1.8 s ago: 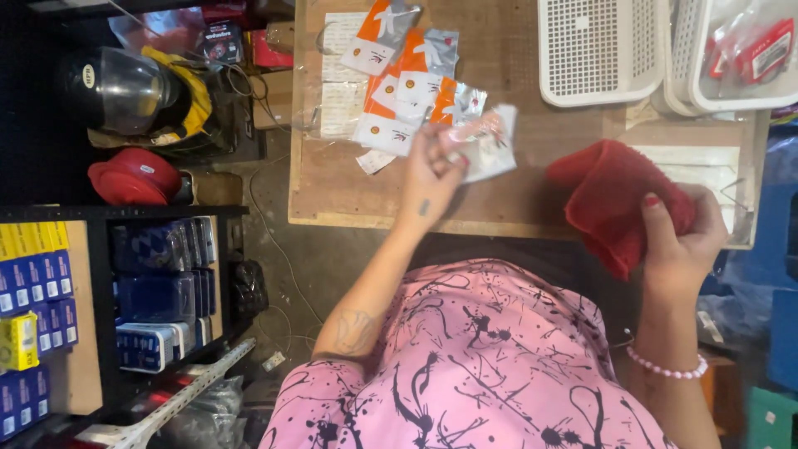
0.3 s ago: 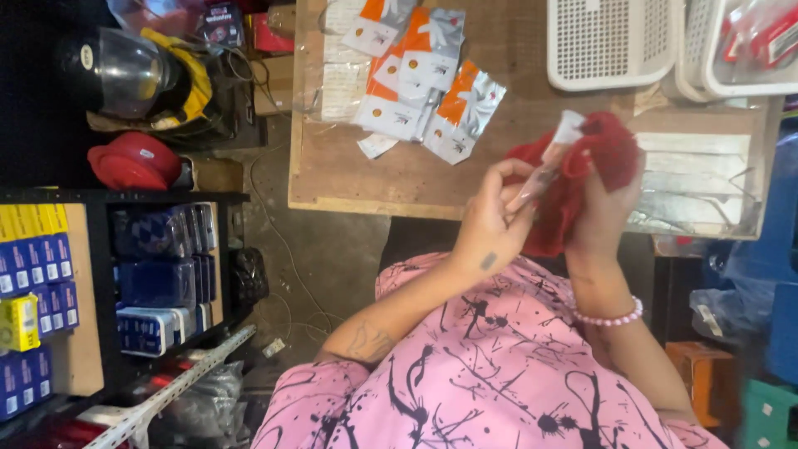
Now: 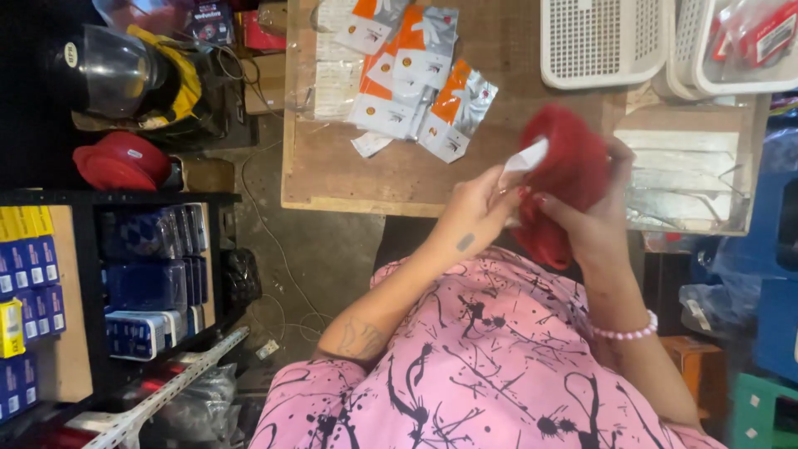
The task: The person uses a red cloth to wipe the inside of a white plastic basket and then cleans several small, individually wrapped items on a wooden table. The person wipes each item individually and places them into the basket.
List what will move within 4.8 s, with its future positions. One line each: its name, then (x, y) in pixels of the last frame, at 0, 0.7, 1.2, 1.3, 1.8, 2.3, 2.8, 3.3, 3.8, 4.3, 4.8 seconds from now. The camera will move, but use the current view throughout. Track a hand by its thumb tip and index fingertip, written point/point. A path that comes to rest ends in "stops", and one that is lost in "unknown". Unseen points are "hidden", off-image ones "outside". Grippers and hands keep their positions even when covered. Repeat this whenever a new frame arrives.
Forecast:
red cloth: (561, 175) (526, 182) (688, 154) (577, 137) (552, 180) (571, 177) (571, 177) (571, 177) (571, 177) (577, 181) (596, 179)
orange and white packet: (524, 168) (521, 152) (518, 138) (515, 96) (500, 112) (508, 134) (516, 146) (522, 148) (509, 150) (531, 154) (495, 128)
left hand: (530, 199)/(528, 185) (514, 208)/(507, 212) (489, 150)/(507, 130) (502, 151)/(510, 122) (454, 117)/(473, 115) (467, 137)/(489, 130) (475, 147)/(496, 140) (488, 143)/(516, 138) (536, 191)/(489, 125) (502, 167)/(490, 133) (470, 145)/(472, 130)
right hand: (536, 196)/(603, 147) (516, 204)/(541, 160) (703, 177)/(723, 162) (579, 191)/(593, 170) (564, 181)/(580, 156) (518, 186)/(521, 184) (534, 176)/(549, 165) (539, 180)/(564, 161) (523, 194)/(533, 186) (591, 170)/(584, 159) (636, 196)/(673, 150)

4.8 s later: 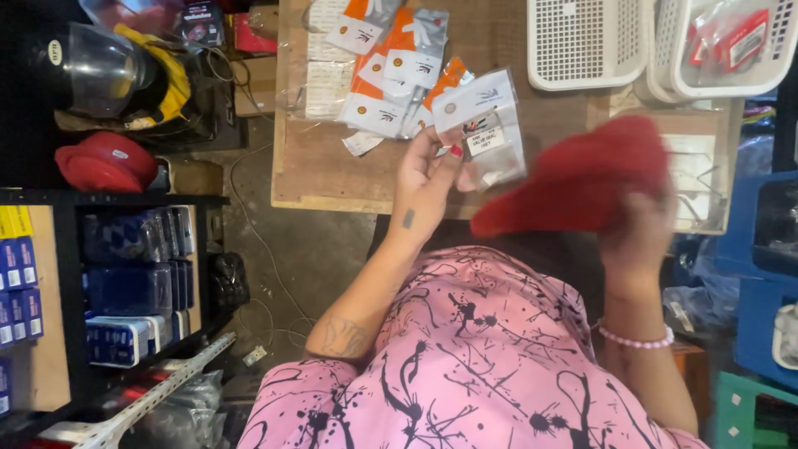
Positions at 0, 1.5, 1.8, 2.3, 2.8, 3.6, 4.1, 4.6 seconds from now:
red cloth: (580, 181) (478, 160) (525, 139) (520, 140) (520, 140) (520, 152) (545, 109) (613, 150)
orange and white packet: (481, 131) (480, 95) (484, 131) (494, 143) outside outside stops
orange and white packet: (365, 21) (365, 21) (365, 21) (365, 21) (365, 21) (377, 13) (483, 94) (518, 164)
left hand: (457, 148)/(459, 132) (424, 63)/(515, 78) (449, 115)/(510, 102) (486, 125)/(489, 121) (373, 119)/(387, 129) (356, 30)/(324, 12) (478, 123)/(480, 98) (477, 169)/(484, 174)
right hand: (618, 197)/(652, 153) (464, 194)/(451, 159) (525, 94)/(526, 53) (510, 157)/(532, 115) outside (515, 175)/(524, 153) (553, 150)/(564, 132) (675, 100)/(704, 86)

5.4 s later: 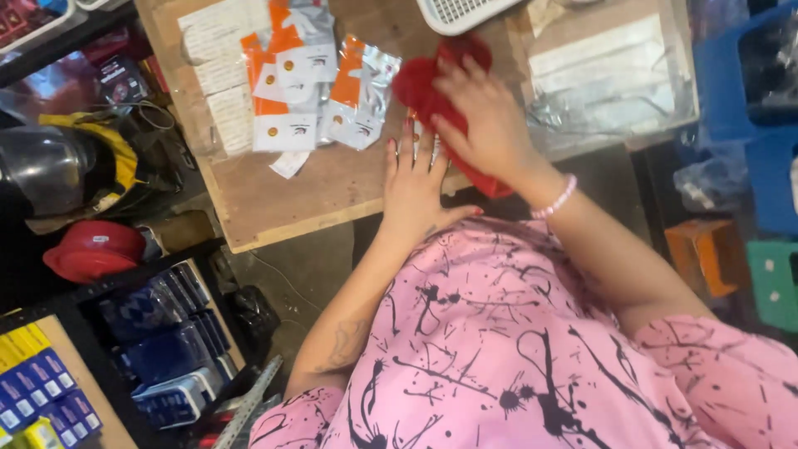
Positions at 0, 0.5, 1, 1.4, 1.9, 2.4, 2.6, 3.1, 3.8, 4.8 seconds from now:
red cloth: (443, 100) (463, 115) (449, 122) (449, 122) (449, 122) (422, 131) (435, 131) (549, 67) (481, 94) (534, 71)
white plastic basket: (468, 7) (468, 7) (468, 7) outside (385, 15) (392, 20) stops
orange and white packet: (426, 140) (422, 147) (422, 147) (422, 147) (422, 147) (460, 103) (444, 148) (455, 145) (439, 146) outside
orange and white packet: (362, 91) (349, 10) (308, 26) (283, 37) stops
left hand: (482, 212)/(443, 133) (454, 29)/outside outside (434, 27)/outside (383, 75)/(379, 68) (457, 214)/(440, 181) (452, 209)/(446, 177) (449, 206)/(443, 196) (410, 173)/(394, 153) unknown
right hand: (436, 117)/(434, 82) (438, 141)/(445, 101) (438, 152)/(441, 110) (439, 151)/(443, 108) (442, 152)/(444, 111) (431, 172)/(419, 140) (443, 145)/(439, 115) (553, 72)/(569, 32) (469, 115)/(464, 91) (512, 106)/(520, 72)

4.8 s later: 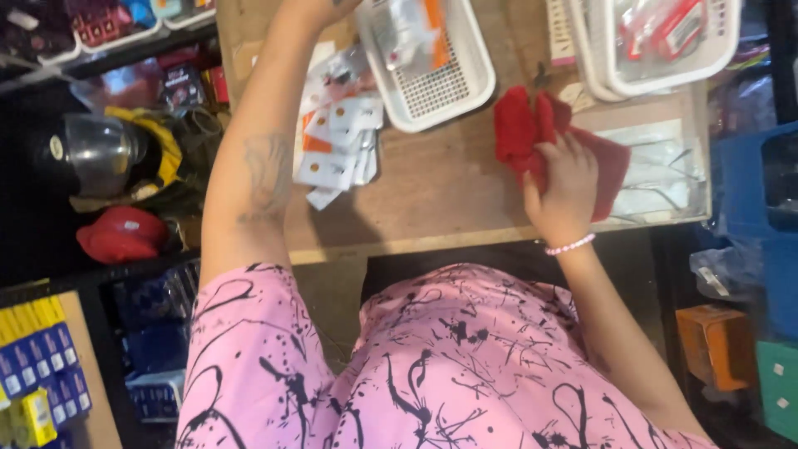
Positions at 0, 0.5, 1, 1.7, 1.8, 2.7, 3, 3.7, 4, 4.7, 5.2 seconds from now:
red cloth: (551, 147) (550, 145) (545, 152) (562, 145) (583, 131) (478, 178) (521, 167) (474, 182) (513, 144) (580, 152) (494, 171)
orange and white packet: (337, 77) (339, 76) (341, 74) (457, 193) (467, 193) (453, 203) (448, 206) (454, 200) (456, 196) (448, 194) (437, 204)
right hand: (528, 174)/(539, 145) (525, 174)/(535, 147) (520, 180)/(530, 152) (553, 159)/(575, 133) (588, 153)/(618, 126) (431, 233)/(421, 202) (475, 202)/(463, 173) (451, 226)/(438, 211) (496, 184)/(490, 155) (595, 177)/(610, 141) (461, 199)/(462, 173)

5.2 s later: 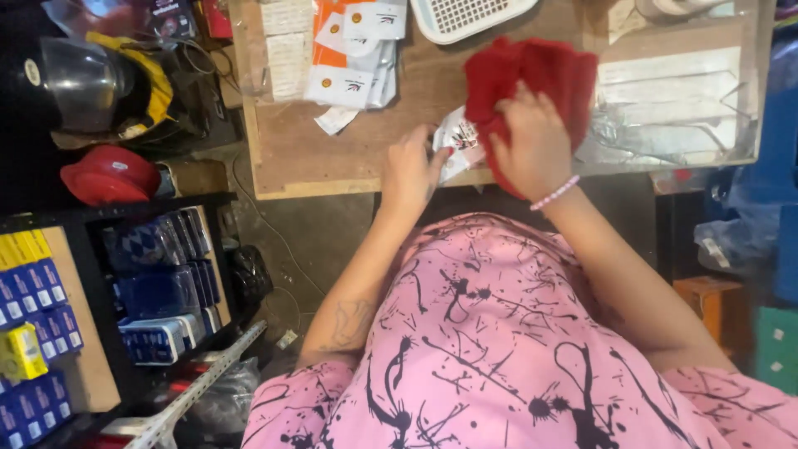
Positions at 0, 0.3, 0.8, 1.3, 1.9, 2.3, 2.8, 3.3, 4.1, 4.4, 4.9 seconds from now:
red cloth: (530, 100) (506, 100) (520, 76) (569, 79) (570, 82) (565, 67) (613, 61) (502, 80) (574, 57) (595, 50) (618, 57)
white plastic basket: (474, 12) (474, 12) (474, 12) (474, 12) (474, 12) (474, 12) (474, 12) (474, 12) outside stops
orange and white packet: (461, 141) (451, 158) (457, 135) outside outside stops
orange and white packet: (374, 14) (374, 14) (374, 14) (374, 14) (374, 14) outside (485, 80) (452, 122) (500, 83) (504, 99) (497, 107)
left hand: (446, 149)/(436, 132) (445, 148)/(438, 139) (452, 133)/(437, 129) outside outside (388, 1)/outside (467, 148)/(469, 128) (467, 192)/(476, 147) (472, 181)/(498, 110) (482, 177)/(481, 131) (520, 181)/(523, 131)
right hand: (489, 133)/(493, 104) (468, 163)/(471, 126) (485, 134)/(489, 97) (559, 107)/(579, 86) (549, 109)/(568, 88) (542, 103)/(564, 76) (605, 86)/(648, 69) (479, 129)/(473, 83) (546, 84)/(554, 44) (568, 69)/(586, 34) (640, 65)/(644, 51)

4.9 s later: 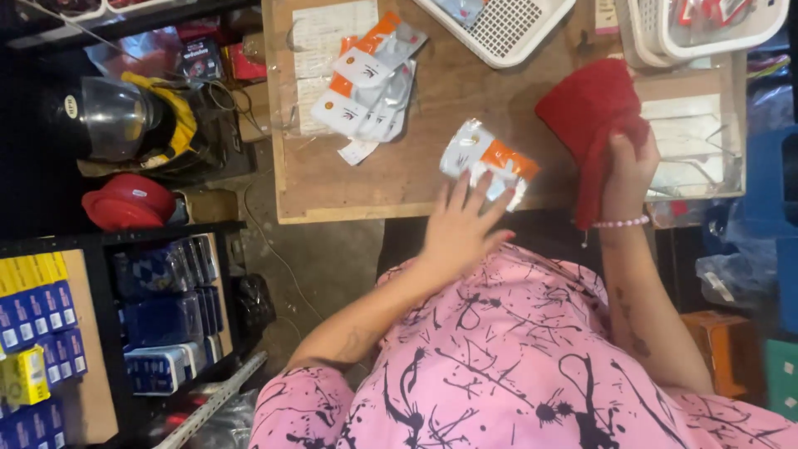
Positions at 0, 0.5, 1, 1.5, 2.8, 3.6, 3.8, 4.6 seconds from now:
red cloth: (595, 127) (480, 140) (523, 166) (583, 141) (504, 140) (586, 121) stops
orange and white packet: (489, 165) (469, 198) (471, 152) (475, 179) (474, 195) (440, 5) outside (433, 3)
orange and white packet: (379, 52) (379, 52) (379, 52) (379, 52) (379, 52) (379, 52) (379, 52) (349, 54)
left hand: (510, 234)/(511, 189) (480, 249)/(470, 212) (481, 247)/(475, 215) (480, 227)/(466, 219) (472, 222)/(471, 206) (425, 35)/(423, 58) outside/(412, 1) (347, 81)/(320, 39)
right hand: (614, 135)/(617, 123) (461, 170)/(457, 142) (505, 207)/(506, 183) (604, 149)/(610, 134) (493, 196)/(494, 171) (624, 121)/(624, 101) (617, 123)/(621, 104) (623, 121)/(624, 103)

